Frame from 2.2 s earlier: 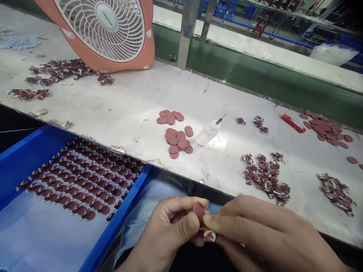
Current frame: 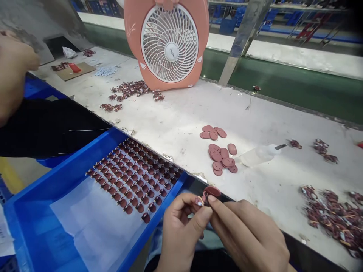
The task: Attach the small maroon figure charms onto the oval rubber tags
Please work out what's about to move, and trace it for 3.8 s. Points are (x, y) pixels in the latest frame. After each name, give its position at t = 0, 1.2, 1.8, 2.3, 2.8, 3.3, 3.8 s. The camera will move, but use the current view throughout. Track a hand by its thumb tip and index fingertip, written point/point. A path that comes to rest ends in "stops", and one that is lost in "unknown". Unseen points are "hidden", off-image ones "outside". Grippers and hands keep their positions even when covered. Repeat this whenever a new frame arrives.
maroon oval rubber tag: (212, 193) (132, 217) (133, 216) hidden hidden hidden hidden
small maroon figure charm: (201, 201) (128, 217) (129, 215) hidden hidden hidden hidden
maroon oval rubber tag: (217, 166) (217, 166) (217, 166) (217, 166) (219, 171) (232, 199) (252, 259)
clear needle-tip glue bottle: (258, 155) (258, 155) (258, 155) (258, 155) (264, 158) (281, 195) (288, 238)
left hand: (209, 208)/(202, 207) (130, 217)/(130, 221) (132, 214)/(132, 216) (141, 206)/(137, 196) (222, 190)/(224, 175) (221, 201)/(234, 204) (264, 259)/(253, 264)

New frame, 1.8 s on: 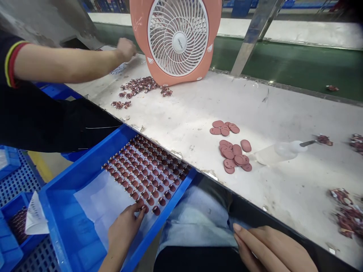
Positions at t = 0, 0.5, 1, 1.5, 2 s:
maroon oval rubber tag: (229, 164) (229, 164) (231, 169) (245, 198) (268, 264)
clear needle-tip glue bottle: (278, 153) (278, 153) (284, 156) (306, 198) (315, 247)
left hand: (144, 207)/(143, 208) (151, 200)/(148, 190) (233, 188)/(237, 173) (233, 200)/(248, 204) (283, 267)/(269, 268)

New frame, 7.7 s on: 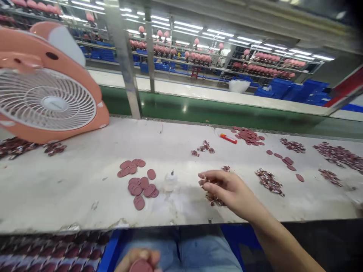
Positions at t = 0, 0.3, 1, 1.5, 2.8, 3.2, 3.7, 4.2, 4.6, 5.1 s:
small maroon figure charm: (203, 181) (184, 256) (166, 271) outside hidden hidden outside outside outside outside
right hand: (201, 182)/(198, 177) outside/(177, 257) outside outside unknown

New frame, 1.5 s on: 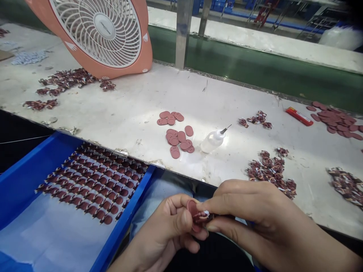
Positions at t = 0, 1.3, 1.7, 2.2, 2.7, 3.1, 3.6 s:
maroon oval rubber tag: (195, 215) (193, 233) (191, 221) (182, 223) (179, 218) (172, 211) (170, 211)
small maroon figure charm: (203, 217) hidden hidden (190, 239) (185, 233) (179, 216) (174, 215)
left hand: (191, 212)/(196, 216) (196, 251)/(194, 224) (189, 236)/(194, 221) (178, 231)/(185, 221) (177, 222)/(184, 219) (164, 203)/(178, 211) (158, 205)/(175, 212)

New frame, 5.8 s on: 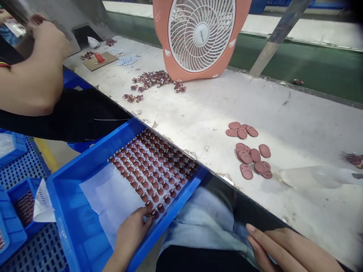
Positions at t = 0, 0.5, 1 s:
maroon oval rubber tag: (154, 214) (160, 208) hidden
small maroon figure charm: (151, 214) (156, 207) hidden
left hand: (151, 216)/(154, 216) (160, 207)/(156, 210) (163, 200)/(162, 200)

